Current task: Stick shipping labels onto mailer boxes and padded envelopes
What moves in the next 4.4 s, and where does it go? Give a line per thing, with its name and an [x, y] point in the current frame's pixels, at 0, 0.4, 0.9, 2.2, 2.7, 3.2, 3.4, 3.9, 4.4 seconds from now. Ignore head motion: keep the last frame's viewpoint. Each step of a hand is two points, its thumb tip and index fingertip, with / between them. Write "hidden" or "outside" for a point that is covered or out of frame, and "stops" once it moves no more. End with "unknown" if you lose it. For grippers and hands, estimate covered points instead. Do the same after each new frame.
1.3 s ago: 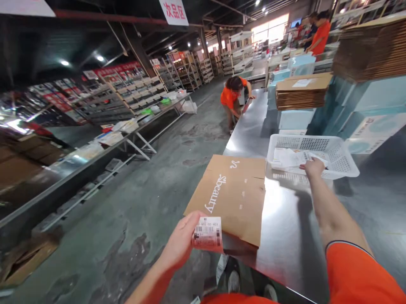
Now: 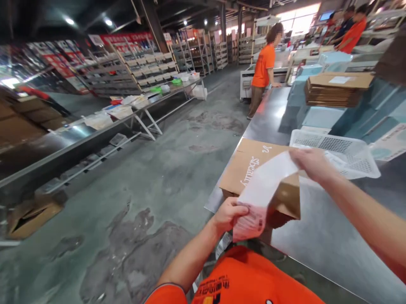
strip of shipping labels: [252, 215] [233, 202] [219, 199] [256, 224] [255, 235] [219, 215] [231, 202] [274, 230] [301, 255]
flat brown mailer box: [261, 176] [261, 176] [261, 176] [350, 232] [331, 230] [331, 230] [331, 230] [331, 230] hidden
white shipping label: hidden [256, 180] [261, 176] [352, 241] [333, 237] [333, 237] [333, 237] [333, 237] hidden
flat brown mailer box: hidden hidden hidden [265, 176] [265, 176] [265, 176] [265, 176] [338, 216] [338, 226]
white shipping label: hidden hidden hidden hidden hidden [256, 176] [257, 173] [337, 219] [328, 228]
left hand: [250, 210]/[254, 210] [230, 191]/[250, 186] [217, 195]/[231, 184] [260, 205]/[244, 187] [257, 207]/[248, 211] [224, 209]/[224, 210] [231, 198]/[232, 193] [283, 242]/[281, 243] [305, 264]/[301, 270]

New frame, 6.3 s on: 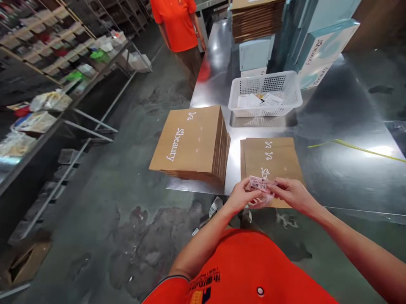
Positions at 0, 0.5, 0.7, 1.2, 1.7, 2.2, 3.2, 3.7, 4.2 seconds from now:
strip of shipping labels: [259, 191] [265, 208] [257, 206] [257, 196] [240, 196] [239, 186] [151, 177] [178, 167] [186, 176]
flat brown mailer box: [274, 171] [273, 174] [265, 162] [264, 158] [264, 158] [264, 158] hidden hidden hidden
white shipping label: hidden hidden hidden hidden [258, 170] [258, 155] hidden hidden hidden
flat brown mailer box: [188, 139] [188, 139] [188, 139] [188, 139] [188, 139] [188, 139] [188, 139] [211, 151] [242, 167]
white shipping label: hidden hidden hidden hidden hidden hidden [184, 141] [206, 151] [237, 165]
left hand: [266, 195]/[262, 184] [265, 214]/[262, 214] [256, 212]/[259, 213] [255, 204]/[253, 201] [240, 197]/[240, 196] [237, 199]/[240, 197] [147, 179]/[160, 179] [175, 175]/[181, 165] [181, 185]/[186, 189]
right hand: [266, 185]/[273, 196] [279, 201]/[281, 186] [266, 192]/[269, 179] [266, 174]/[267, 179] [257, 167]/[259, 155] [240, 169]/[238, 167] [176, 128]/[178, 125] unknown

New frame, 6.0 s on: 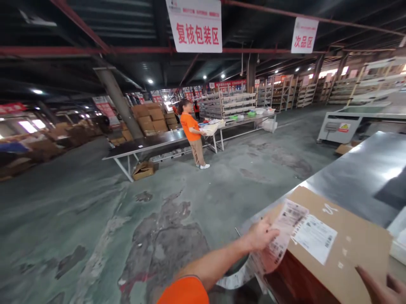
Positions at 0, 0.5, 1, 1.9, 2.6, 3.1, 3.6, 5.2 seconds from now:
strip of shipping labels: [282, 233] [293, 246] [236, 214] [308, 281] [292, 254] [298, 285] outside outside
white shipping label: [315, 237] hidden hidden outside outside hidden hidden hidden
flat brown mailer box: hidden hidden [320, 241] [320, 241] [328, 251] outside hidden hidden
white shipping label: hidden hidden hidden hidden [334, 259] outside outside hidden
flat brown mailer box: hidden hidden hidden hidden hidden [323, 250] [323, 250] outside
left hand: [279, 229]/[283, 224] [290, 238]/[293, 239] [237, 222]/[236, 221] [301, 283]/[289, 292] [306, 272]/[308, 280] unknown

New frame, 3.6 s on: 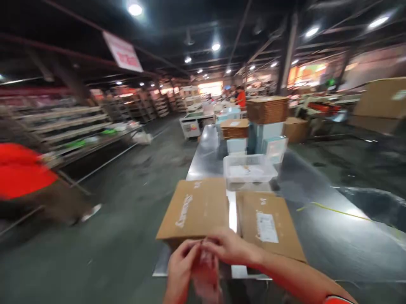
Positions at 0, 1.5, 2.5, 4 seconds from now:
strip of shipping labels: [206, 270] [203, 263] [187, 248] [210, 255]
flat brown mailer box: [197, 207] [229, 210] [242, 219] hidden
white shipping label: hidden [229, 214] [238, 219] hidden
flat brown mailer box: hidden [190, 206] [190, 206] [259, 217]
left hand: [205, 240]/[205, 245] [205, 262]/[207, 257] [186, 233]/[184, 238] [205, 252]/[208, 261]
right hand: [205, 245]/[209, 251] [245, 210]/[249, 200] [186, 229]/[192, 236] [268, 215]/[274, 211]

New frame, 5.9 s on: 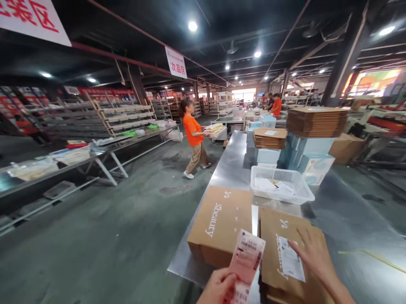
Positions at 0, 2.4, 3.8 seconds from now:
strip of shipping labels: [244, 263] [235, 294] [245, 283]
flat brown mailer box: hidden [232, 227] [293, 253]
left hand: [240, 270]/[242, 283] [243, 263]/[237, 266] [241, 277]/[240, 293]
right hand: [289, 234]/[289, 221] [232, 269]/[237, 278] [293, 242]/[298, 238]

